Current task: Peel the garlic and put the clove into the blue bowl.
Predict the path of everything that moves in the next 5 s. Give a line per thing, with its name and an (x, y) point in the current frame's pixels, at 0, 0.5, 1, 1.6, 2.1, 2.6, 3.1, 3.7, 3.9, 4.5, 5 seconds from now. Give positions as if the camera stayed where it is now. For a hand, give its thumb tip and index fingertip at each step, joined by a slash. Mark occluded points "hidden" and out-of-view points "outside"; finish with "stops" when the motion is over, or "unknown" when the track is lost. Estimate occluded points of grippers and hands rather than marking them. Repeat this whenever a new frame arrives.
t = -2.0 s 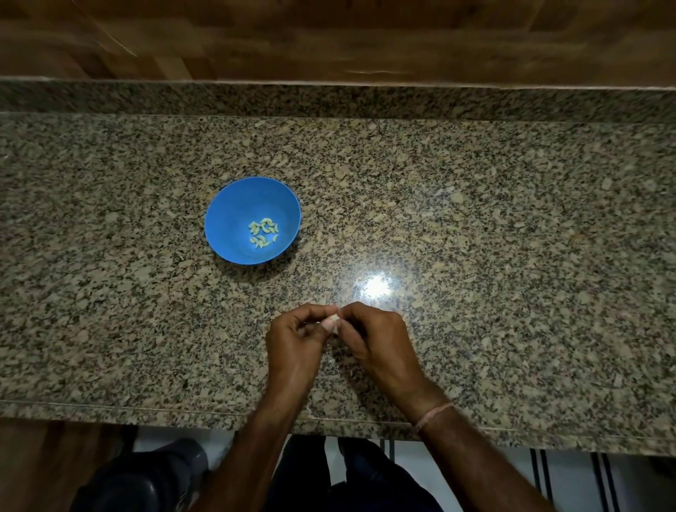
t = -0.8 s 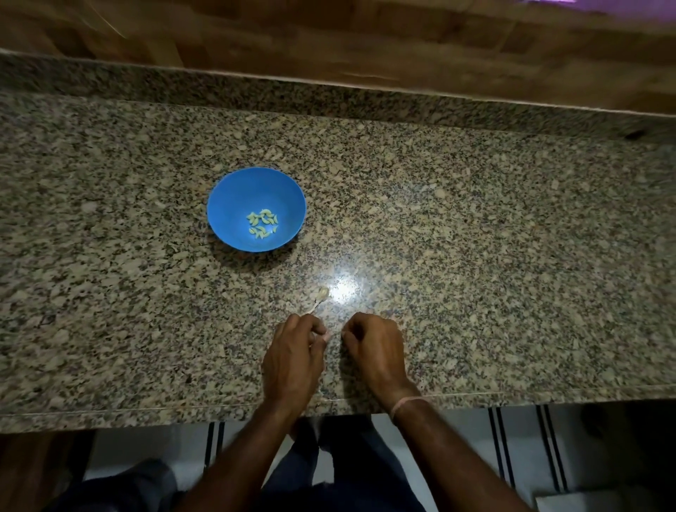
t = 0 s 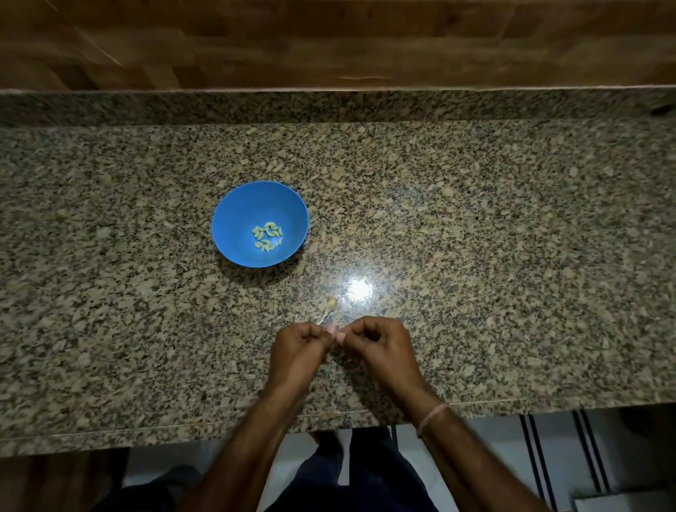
small garlic clove: (337, 333) (342, 336) (346, 343) (339, 341) (340, 341) (351, 336) (337, 335) (348, 338) (345, 341) hidden hidden
bits of papery garlic skin: hidden hidden hidden hidden hidden hidden hidden hidden hidden (369, 362) (351, 340)
left hand: (334, 324)/(334, 346) (331, 331)/(333, 340) (336, 339)/(341, 348) (333, 333)/(336, 350) (334, 329)/(335, 353) (344, 341)/(349, 336) (330, 337)/(335, 332) (338, 337)/(343, 332) (339, 338)/(344, 337) (359, 358)/(346, 321) (339, 338)/(348, 343)
right hand: (341, 334)/(344, 340) (342, 341)/(338, 346) (346, 349)/(342, 352) (344, 337)/(345, 352) (346, 339)/(346, 353) (355, 337)/(356, 348) (361, 334)/(353, 326) (357, 336)/(356, 333) (348, 340)/(352, 336) (393, 347)/(389, 332) (384, 352)/(378, 332)

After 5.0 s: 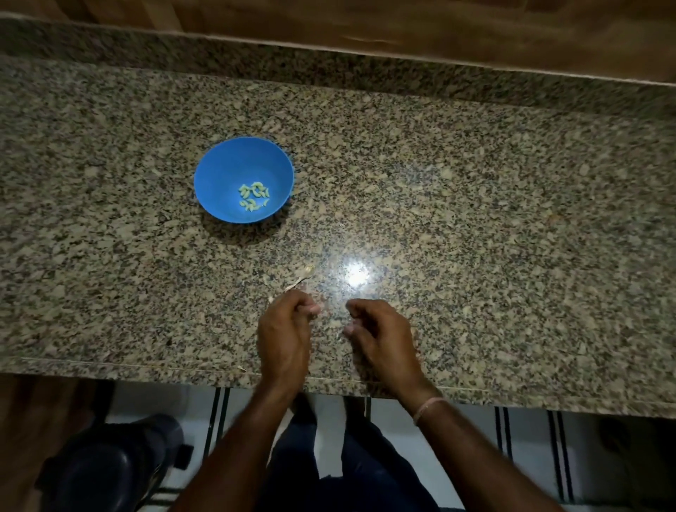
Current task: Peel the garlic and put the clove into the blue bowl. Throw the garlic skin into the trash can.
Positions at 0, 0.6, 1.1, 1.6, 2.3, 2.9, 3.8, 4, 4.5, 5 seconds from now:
bits of papery garlic skin: (320, 307) (281, 329) (275, 334) (66, 483) outside hidden hidden hidden hidden hidden
left hand: (308, 304)/(316, 310) (283, 330)/(284, 333) (276, 332)/(275, 335) outside outside outside/(81, 502) (76, 480)/(69, 443) (173, 394)/(168, 363) (266, 299)/(265, 300) (249, 217)/(251, 216)
right hand: (352, 325)/(350, 304) (326, 312)/(321, 307) (313, 315)/(308, 315) (79, 483)/(60, 508) outside (54, 509)/outside (85, 476)/(73, 461) (206, 387)/(202, 363) (333, 272)/(324, 246) (322, 271)/(317, 236)

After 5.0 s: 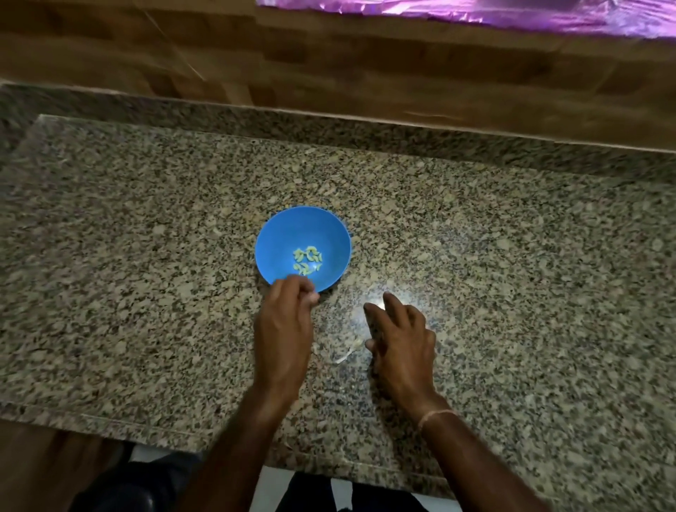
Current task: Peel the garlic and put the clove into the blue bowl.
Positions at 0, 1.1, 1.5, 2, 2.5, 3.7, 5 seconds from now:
garlic bulb piece with stem: (357, 346) (364, 339) (363, 345) (357, 354) (357, 367) (363, 360) (363, 360)
left hand: (309, 295)/(311, 295) (359, 340)/(364, 327) (357, 344)/(364, 331) (352, 346)/(360, 342) (348, 364)/(358, 357) (351, 390)/(349, 381) (348, 401)/(348, 387)
right hand: (372, 343)/(368, 306) (368, 346)/(368, 336) (369, 352)/(371, 336) (365, 354)/(364, 346) (359, 364)/(360, 366) (388, 388)/(384, 392) (379, 395)/(375, 402)

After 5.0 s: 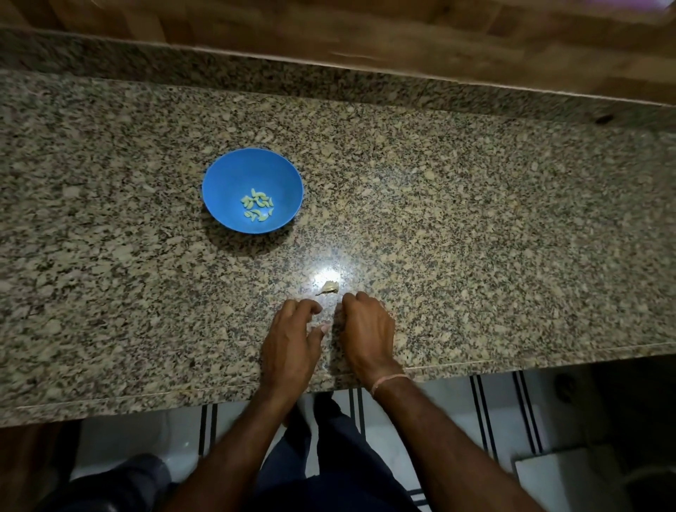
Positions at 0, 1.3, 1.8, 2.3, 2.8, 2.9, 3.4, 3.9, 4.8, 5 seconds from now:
left hand: (323, 325)/(321, 311) (338, 303)/(340, 315) (343, 291)/(344, 307) (343, 300)/(344, 313) (350, 301)/(348, 302) (350, 301)/(347, 302) (340, 303)/(341, 306) (346, 302)/(350, 308) (336, 299)/(338, 308) (341, 302)/(345, 305)
right hand: (350, 313)/(347, 319) (349, 311)/(342, 311) (351, 299)/(354, 311) (351, 303)/(352, 310) (353, 301)/(355, 307) (353, 301)/(352, 307) (355, 303)/(358, 310) (357, 301)/(364, 307) (360, 306)/(359, 307) (365, 307)/(353, 301)

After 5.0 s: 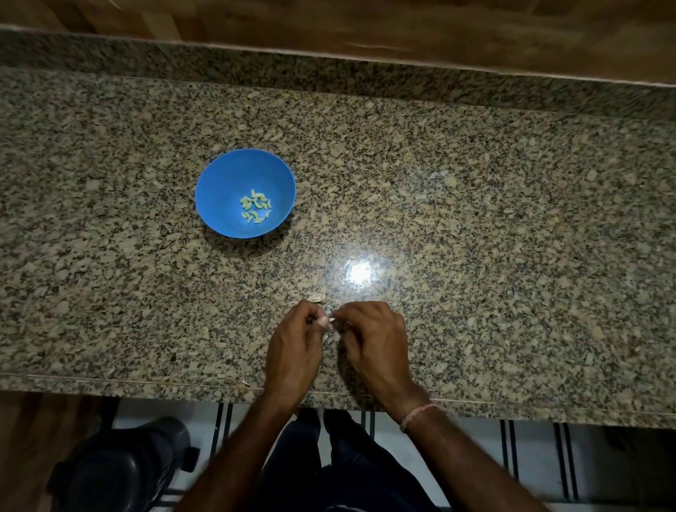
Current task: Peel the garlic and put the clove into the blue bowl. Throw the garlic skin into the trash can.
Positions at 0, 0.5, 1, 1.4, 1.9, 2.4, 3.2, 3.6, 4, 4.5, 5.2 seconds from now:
small garlic clove: (330, 320) (331, 323) (334, 326) (328, 329) (312, 323) (258, 310) stops
bits of papery garlic skin: hidden hidden hidden hidden hidden (320, 342) (287, 340) (278, 349) (284, 346) (147, 429) outside
left hand: (320, 317)/(323, 322) (324, 319)/(329, 320) (329, 323)/(329, 322) (324, 325)/(326, 332) (301, 319)/(306, 328) (312, 341)/(302, 323) (278, 334)/(280, 340) (273, 345)/(275, 352) (283, 341)/(280, 348) (136, 438)/(132, 446) outside
right hand: (346, 326)/(334, 318) (341, 319)/(338, 322) (347, 320)/(339, 325) (331, 328)/(330, 321) (325, 327)/(320, 322) (359, 330)/(350, 320) (340, 326)/(333, 303) (308, 346)/(298, 317) (312, 336)/(309, 341) (154, 427)/(145, 445) outside

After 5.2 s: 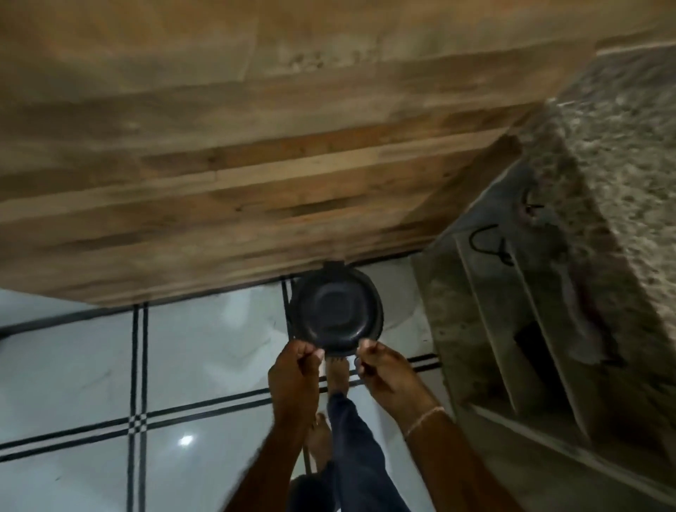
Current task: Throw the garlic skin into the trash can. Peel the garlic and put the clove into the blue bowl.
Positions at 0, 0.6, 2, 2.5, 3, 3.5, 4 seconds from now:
left hand: (316, 352)/(317, 360) (325, 317)/(328, 314) outside outside outside outside outside
right hand: (359, 350)/(359, 352) (346, 315)/(342, 322) outside outside outside outside outside

